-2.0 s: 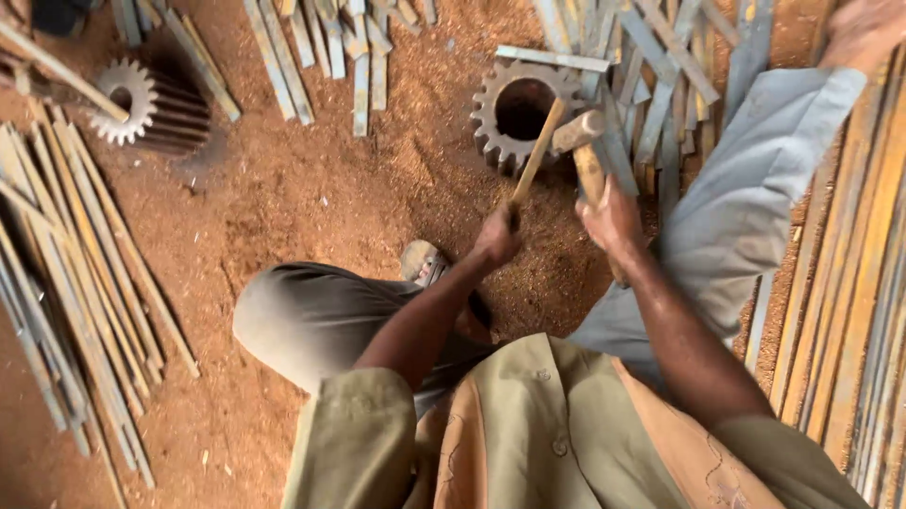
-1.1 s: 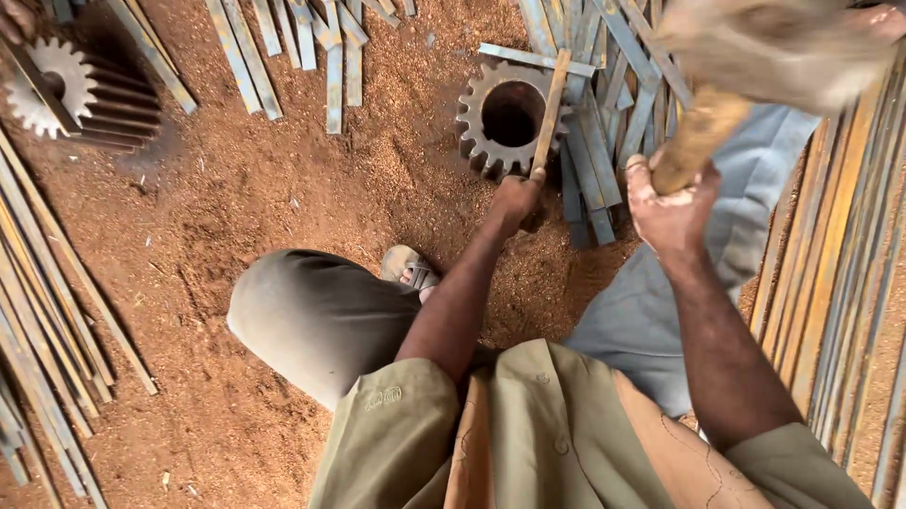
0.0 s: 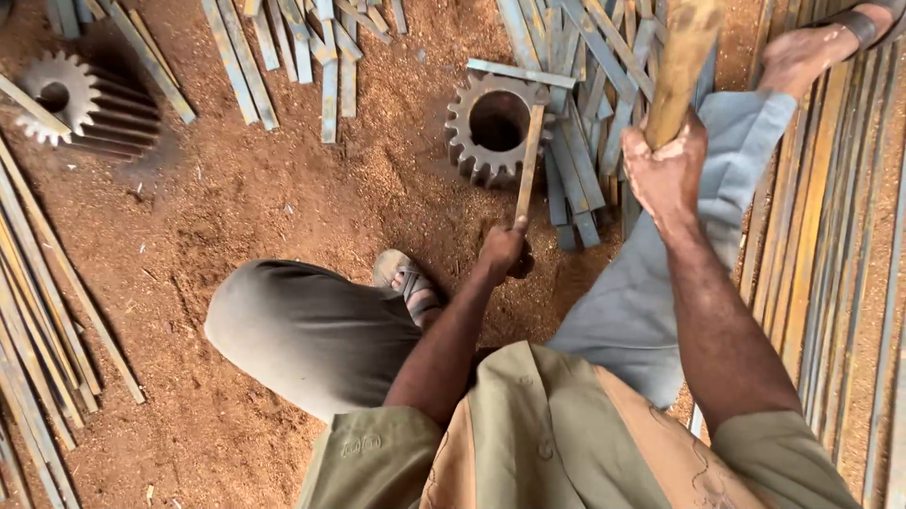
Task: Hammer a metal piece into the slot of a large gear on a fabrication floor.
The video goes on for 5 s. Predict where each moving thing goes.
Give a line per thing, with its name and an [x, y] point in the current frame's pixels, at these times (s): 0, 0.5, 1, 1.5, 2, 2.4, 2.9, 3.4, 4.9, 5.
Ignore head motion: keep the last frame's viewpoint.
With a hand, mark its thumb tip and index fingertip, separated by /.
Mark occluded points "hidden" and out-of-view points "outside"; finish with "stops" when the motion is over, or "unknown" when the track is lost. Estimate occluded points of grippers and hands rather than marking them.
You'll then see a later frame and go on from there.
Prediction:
wooden-handled hammer: [688, 49] [580, 154] [575, 164] [579, 163] [571, 163] [588, 149] [576, 133] [596, 154] [581, 171] [573, 175]
rusty flat metal strip: [529, 167] [521, 156] [535, 125] [526, 96] [515, 132] [521, 135] [519, 156] [512, 149] [530, 169] [526, 162]
left hand: [522, 215]/[523, 246] [516, 207]/[516, 232] [524, 153]/[549, 153] [512, 129]/[537, 117] [505, 158]/[533, 181] [501, 215]/[504, 172] [505, 216]/[506, 170] [507, 199]/[515, 215] [511, 204]/[519, 226] [514, 205]/[523, 217]
right hand: [624, 135]/[635, 129] [580, 227]/[600, 204] [580, 229]/[600, 207] [582, 226]/[591, 208] [573, 224]/[586, 213] [579, 217]/[593, 215] [605, 168]/[607, 172] [604, 209]/[606, 226] [584, 217]/[595, 230] [576, 227]/[585, 239]

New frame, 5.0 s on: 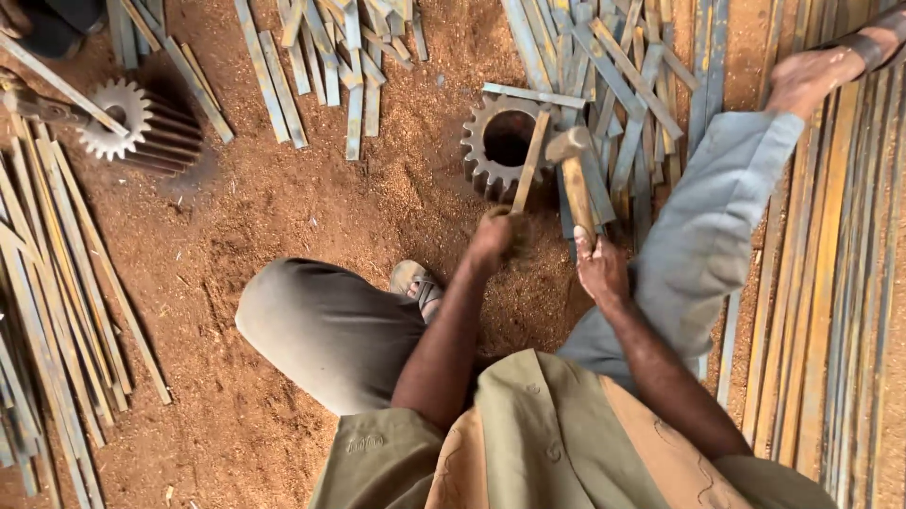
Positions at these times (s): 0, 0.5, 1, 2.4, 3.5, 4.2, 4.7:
wooden-handled hammer: [575, 184] [571, 187] [572, 180] [562, 119] [571, 171] [572, 191] [588, 142]
rusty flat metal strip: [528, 170] [536, 161] [518, 176] [523, 164] [525, 101] [523, 156] [515, 146]
left hand: [517, 211]/[525, 223] [503, 164]/[520, 172] [516, 216]/[522, 224] [513, 207]/[504, 233] [511, 125]/[531, 121] [501, 174]/[530, 191] [496, 220]/[499, 172]
right hand: [578, 233]/[587, 246] [578, 235]/[584, 247] [577, 230]/[584, 245] [587, 162]/[593, 162] [571, 217]/[587, 226] [572, 244]/[579, 244] [585, 195]/[575, 205]

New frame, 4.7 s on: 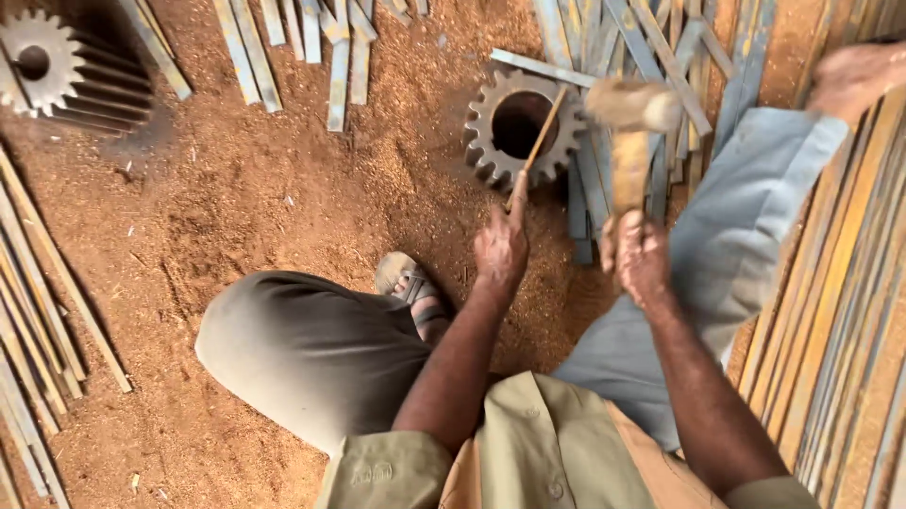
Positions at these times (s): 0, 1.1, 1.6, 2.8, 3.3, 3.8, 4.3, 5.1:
wooden-handled hammer: [630, 156] [619, 186] [613, 155] [616, 155] [606, 186] [606, 180] [602, 177] [632, 174]
rusty flat metal strip: [538, 144] [555, 163] [559, 160] [550, 188] [584, 161] [593, 136] [578, 152] [534, 150]
left hand: [508, 227]/[519, 176] [538, 208]/[536, 236] [541, 210]/[544, 235] [532, 232]/[538, 260] [566, 189]/[586, 191] [580, 156]/[603, 150] [548, 152]/[597, 169] [498, 239]/[511, 185]
right hand: [621, 219]/[605, 225] [620, 248]/[608, 263] [629, 216]/[627, 221] [616, 215]/[606, 236] [603, 242]/[598, 258] [599, 226]/[589, 243] [591, 240]/[588, 243] [618, 236]/[605, 238]

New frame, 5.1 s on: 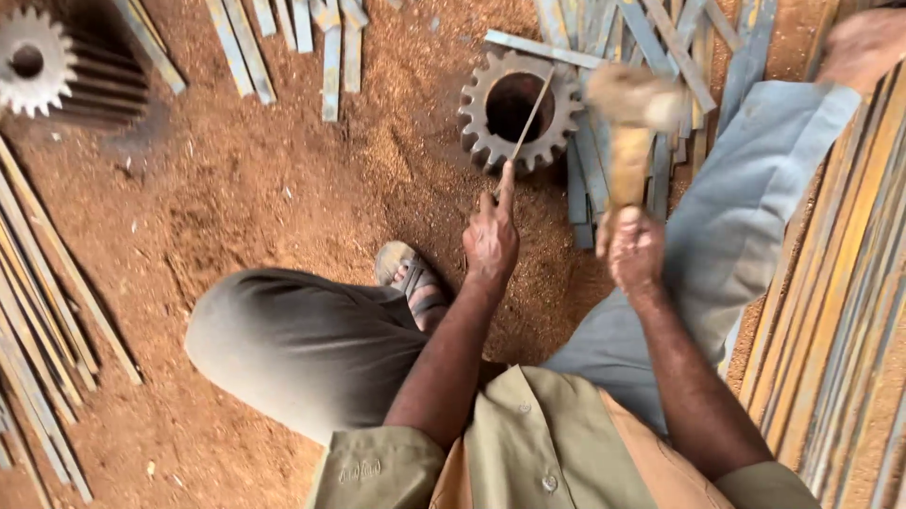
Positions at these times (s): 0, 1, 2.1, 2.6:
wooden-handled hammer: [630, 148] [592, 172] [646, 111] [669, 83]
rusty flat metal strip: [528, 127] [543, 148] [550, 158] [548, 171]
left hand: [494, 222]/[504, 165] [524, 197]/[525, 217] [532, 210]/[537, 234] [532, 225]/[533, 254]
right hand: [615, 215]/[603, 217] [598, 228]/[595, 245] [646, 191]/[634, 193] [643, 176]/[637, 180]

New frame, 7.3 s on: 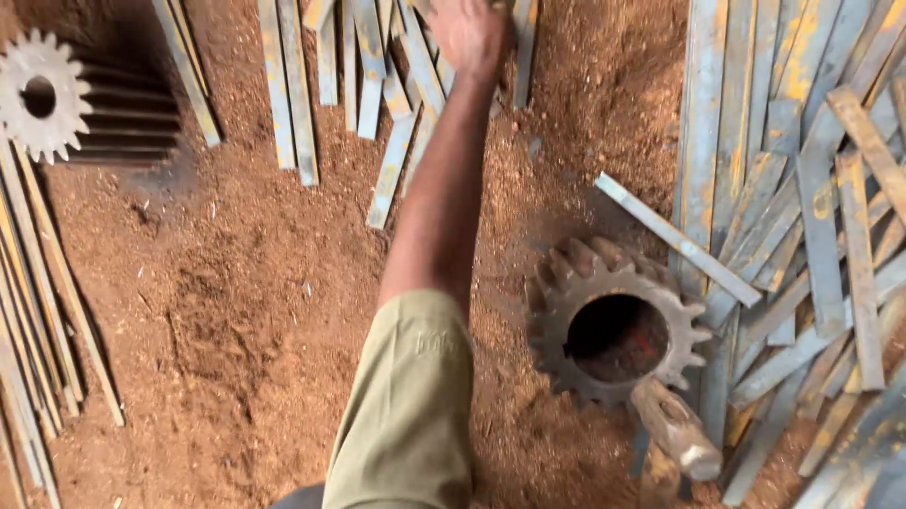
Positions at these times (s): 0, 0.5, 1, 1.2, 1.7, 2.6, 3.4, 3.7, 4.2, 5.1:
wooden-handled hammer: hidden hidden hidden [624, 464] [635, 436] [634, 478] outside outside outside [621, 494]
bunch of gray metal strips: hidden [493, 76] [446, 243] [453, 298] [469, 348] [457, 352] stops
gray metal strip with yellow marks: hidden hidden hidden hidden [451, 339] outside outside outside outside [530, 483]
left hand: outside/[479, 3] [486, 9]/outside [456, 256]/[420, 227] [462, 334]/[420, 293] [443, 379]/[445, 356] outside outside outside outside outside

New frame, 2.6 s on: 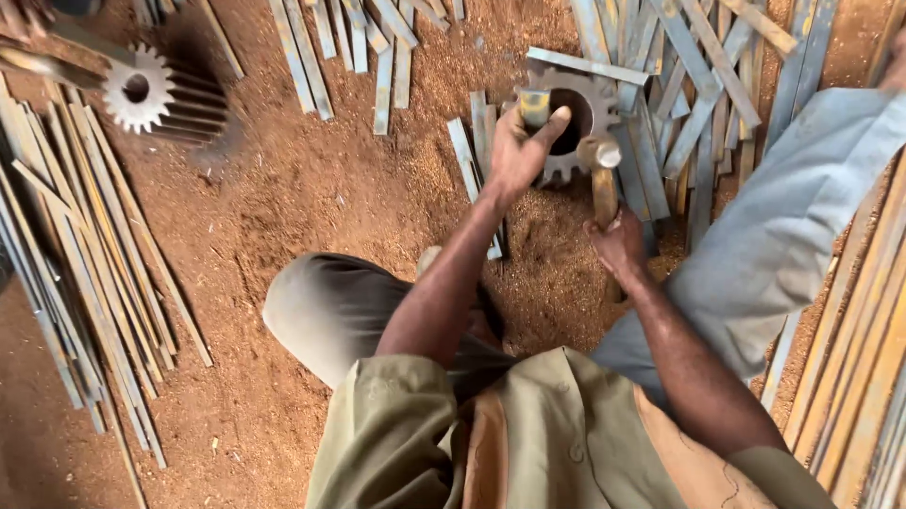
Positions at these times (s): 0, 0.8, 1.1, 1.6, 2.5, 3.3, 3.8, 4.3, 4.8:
wooden-handled hammer: [603, 189] [670, 182] [757, 169] [728, 153] [595, 194] [618, 162] [605, 100] [606, 85] [612, 174]
gray metal strip with yellow marks: [532, 113] [549, 136] [543, 134] [542, 141] [523, 152] [544, 146] [547, 137] [549, 140] [560, 125]
left hand: [564, 114]/[561, 108] [573, 137]/[566, 147] [572, 137]/[563, 146] [571, 143]/[561, 150] [557, 193]/[550, 190] [545, 182]/[539, 207] [549, 174]/[538, 201] [549, 176]/[543, 203] [544, 144]/[573, 156]
right hand: [590, 223]/[606, 206] [625, 233]/[641, 224] [626, 237]/[649, 224] [630, 233]/[648, 213] [592, 222]/[615, 204] [597, 199]/[617, 201] [622, 110]/[614, 138] [613, 121]/[615, 135] [619, 206]/[607, 206]

